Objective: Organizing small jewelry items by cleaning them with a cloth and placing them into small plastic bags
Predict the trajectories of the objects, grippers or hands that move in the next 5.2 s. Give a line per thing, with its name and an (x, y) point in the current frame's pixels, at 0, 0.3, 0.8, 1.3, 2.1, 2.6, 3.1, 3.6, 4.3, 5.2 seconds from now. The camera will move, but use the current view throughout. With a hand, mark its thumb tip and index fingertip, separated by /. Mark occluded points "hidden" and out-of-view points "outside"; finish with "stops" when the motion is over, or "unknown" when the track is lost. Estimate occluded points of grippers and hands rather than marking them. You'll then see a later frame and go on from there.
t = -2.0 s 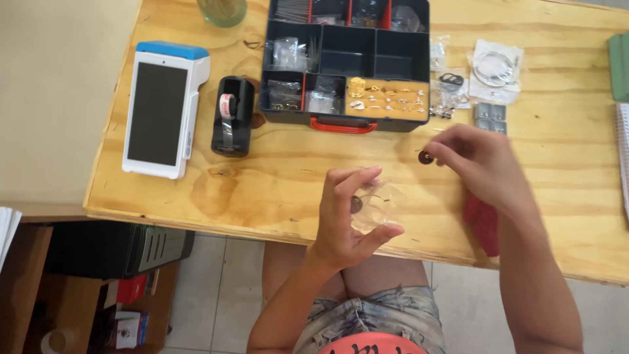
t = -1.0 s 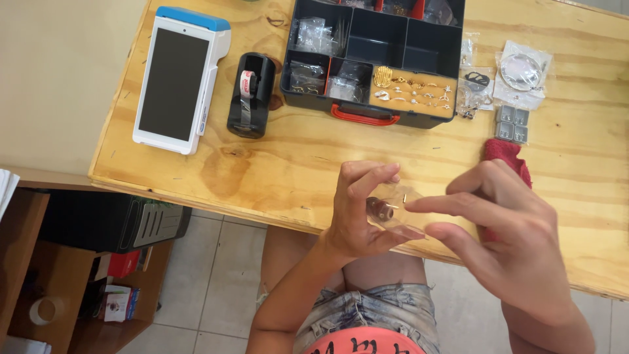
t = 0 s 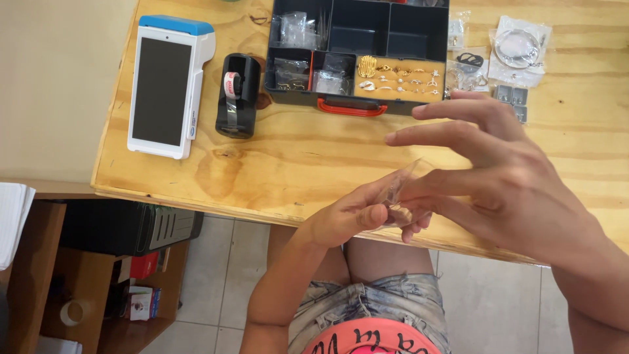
dark red cherry earring: (398, 213) (391, 211) (381, 224) (403, 190) (468, 149) (460, 143) stops
clear plastic bag with cherry earring: (398, 197) (387, 197) (405, 205) (404, 175) (467, 131) (456, 126) stops
small clear plastic bag: hidden hidden hidden hidden hidden hidden hidden (334, 130) (371, 168) (370, 155)
round gold hoop earring: hidden hidden hidden hidden hidden hidden hidden (348, 140) (373, 179) hidden
round gold hoop earring: hidden hidden hidden hidden hidden hidden hidden (329, 138) (363, 166) (355, 159)
left hand: (382, 212)/(436, 186) (362, 207)/(426, 199) (398, 178)/(403, 180) (393, 177)/(387, 153) (389, 175)/(388, 160) (379, 175)/(377, 160) (366, 175)/(367, 164) (331, 163)/(335, 151) (369, 168)/(355, 158) (359, 160)/(353, 160)
right hand: (408, 193)/(404, 198) (469, 208)/(441, 144) (441, 176)/(432, 141) (417, 185)/(437, 154) (481, 117)/(484, 113) (470, 83)/(486, 60) (291, 90)/(294, 69) (351, 131)/(343, 116) (384, 161)/(374, 151) (382, 153)/(382, 148)

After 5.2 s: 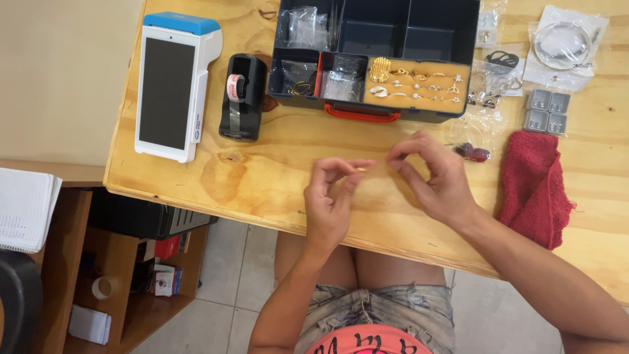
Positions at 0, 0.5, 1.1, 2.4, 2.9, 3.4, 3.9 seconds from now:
red cleaning cloth: (534, 187) (534, 187) (534, 187) (534, 187) (534, 187) (534, 187) (545, 229)
dark compartment organizer box: (375, 49) (375, 49) (375, 49) (382, 37) (374, 30) (371, 48) (371, 48)
small clear plastic bag: (375, 167) (387, 153) (409, 136) (325, 139) (312, 115) stops
round gold hoop earring: (361, 169) (367, 149) hidden (374, 155) stops
left hand: (363, 172)/(358, 171) (371, 150)/(375, 147) (395, 135)/(396, 136) (330, 171)/(323, 156) (338, 146)/(322, 120) (401, 170)/(386, 148) (406, 159)/(402, 152)
right hand: (391, 163)/(391, 158) (396, 165)/(396, 155) (404, 153)/(406, 144) (348, 106)/(359, 91) (344, 104)/(354, 91) (538, 180)/(574, 156) (587, 238)/(580, 225)

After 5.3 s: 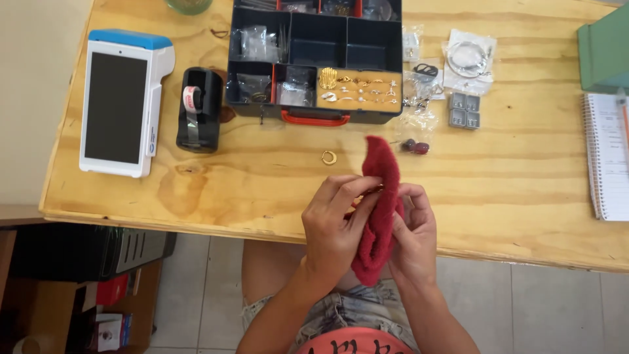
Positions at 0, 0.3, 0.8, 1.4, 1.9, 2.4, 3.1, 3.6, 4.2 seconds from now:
red cleaning cloth: (378, 208) (378, 209) (380, 211) (383, 241) (379, 260) (376, 253) (425, 212) (430, 214) (381, 213)
round gold hoop earring: (379, 187) (384, 193) (376, 202) (375, 198) (374, 194) (370, 190) (355, 155) stops
round gold hoop earring: (329, 157) (329, 157) (329, 157) (329, 157) (329, 157) (329, 157) (331, 157) (332, 156) (381, 193)
left hand: (380, 189)/(378, 180) (386, 193)/(380, 188) (375, 200)/(360, 188) (383, 206)/(383, 187) (380, 209)/(384, 194) (380, 199)/(382, 193) (354, 149)/(349, 151) (331, 162)/(330, 147) (385, 196)/(370, 171)
right hand: (390, 212)/(396, 198) (384, 208)/(389, 198) (374, 210)/(382, 195) (393, 196)/(384, 202) (393, 208)/(384, 219) (390, 204)/(379, 214) (460, 189)/(449, 189) (463, 196)/(449, 196) (376, 207)/(392, 184)

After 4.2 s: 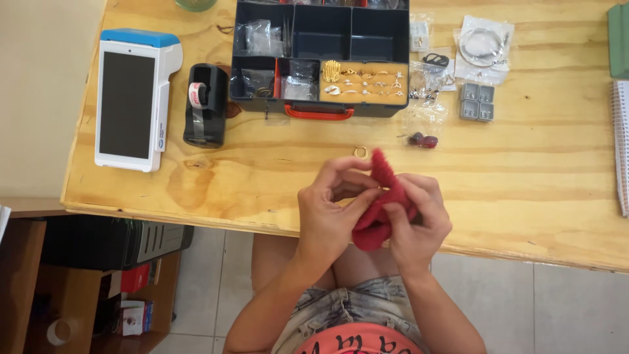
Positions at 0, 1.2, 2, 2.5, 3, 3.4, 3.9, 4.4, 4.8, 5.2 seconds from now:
red cleaning cloth: (381, 208) (373, 208) (464, 202) (450, 206) (448, 209) (445, 210) (443, 209) (455, 202) (493, 170) (493, 170)
round gold hoop earring: (383, 188) (377, 182) (352, 153) stops
small clear plastic bag: (257, 82) (257, 82) (257, 82) (257, 82) hidden hidden hidden (259, 87) (342, 164) (351, 175)
oval gold hoop earring: hidden hidden hidden hidden hidden hidden hidden hidden (330, 161) (347, 175)
oval gold hoop earring: hidden hidden hidden hidden hidden hidden hidden hidden (333, 176) (345, 186)
left hand: (387, 191)/(371, 166) (377, 191)/(368, 178) (357, 146)/(358, 144) (247, 78)/(249, 74) (255, 80)/(260, 91) (257, 75)/(262, 84) (259, 117)/(254, 107) (262, 102)/(253, 82) (332, 162)/(323, 151) (359, 180)/(352, 161)
right hand: (379, 202)/(396, 179) (387, 182)/(387, 172) (512, 165)/(512, 174) (481, 168)/(487, 175) (479, 168)/(483, 173) (475, 170)/(478, 175) (465, 171)/(471, 168) (492, 162)/(501, 159) (440, 178)/(450, 159) (356, 189)/(376, 166)

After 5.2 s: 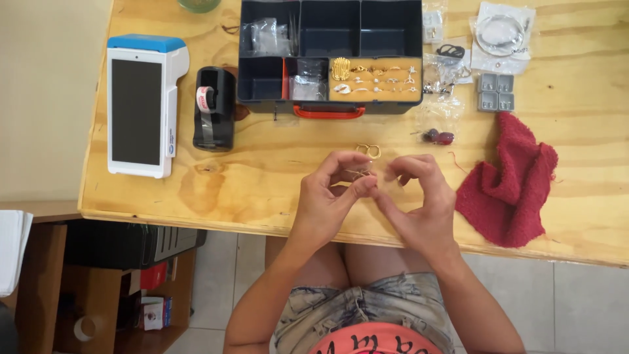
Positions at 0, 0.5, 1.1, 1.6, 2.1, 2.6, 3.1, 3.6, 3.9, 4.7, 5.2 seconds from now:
red cleaning cloth: (509, 185) (509, 185) (509, 185) (509, 185) (509, 185) (509, 185) (509, 185) (508, 174) outside outside (613, 29)
dark compartment organizer box: (331, 49) (331, 49) (331, 49) (328, 28) (324, 25) (331, 34) stops
small clear plastic bag: (365, 174) (394, 163) (381, 150) (274, 124) (262, 111) (275, 116) stops
oval gold hoop earring: (360, 173) (372, 178) (385, 184) (385, 184) (385, 184) (385, 184) (392, 176) (441, 83) outside hidden hidden
oval gold hoop earring: (358, 185) (373, 194) (388, 205) stops
left hand: (373, 179)/(365, 159) (391, 157)/(391, 155) (365, 148)/(370, 142) (270, 132)/(272, 134) (269, 122)/(271, 123) (337, 179)/(344, 172) (390, 176)/(387, 170) (440, 88)/(434, 69) outside (588, 65)/(560, 70) (574, 30)/(559, 33)
right hand: (369, 188)/(391, 164) (401, 172)/(394, 169) (408, 168)/(418, 153) (300, 104)/(302, 93) (310, 93)/(308, 82) (399, 145)/(397, 132) (476, 181)/(475, 177) (478, 187)/(513, 144) outside (612, 132)/outside (603, 27)/outside

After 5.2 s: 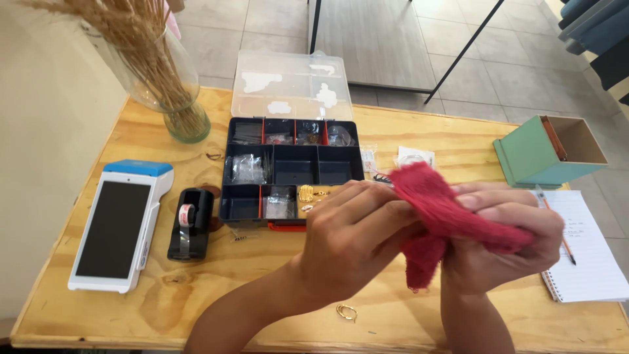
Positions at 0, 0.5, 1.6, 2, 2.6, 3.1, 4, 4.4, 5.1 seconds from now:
red cleaning cloth: (442, 216) (475, 218) (446, 242) (466, 186) (460, 257) (441, 277) stops
oval gold hoop earring: hidden (431, 210) (417, 194) (413, 189) (402, 187) (405, 185) (413, 246) (401, 228) (403, 170)
left hand: (424, 216)/(420, 214) (409, 204)/(405, 200) (420, 250)/(428, 239) (400, 186)/(396, 187) (394, 184)/(389, 180) (395, 180)/(395, 172) (414, 258)/(380, 238) (396, 228)/(379, 227) (406, 185)/(414, 154)
right hand: (446, 205)/(489, 217) (483, 180)/(517, 210) (439, 215)/(424, 209) (485, 184)/(459, 160) (457, 230)/(453, 226) (424, 203)/(438, 177) (416, 241)/(410, 268) (405, 229)/(415, 259) (414, 175)/(405, 205)

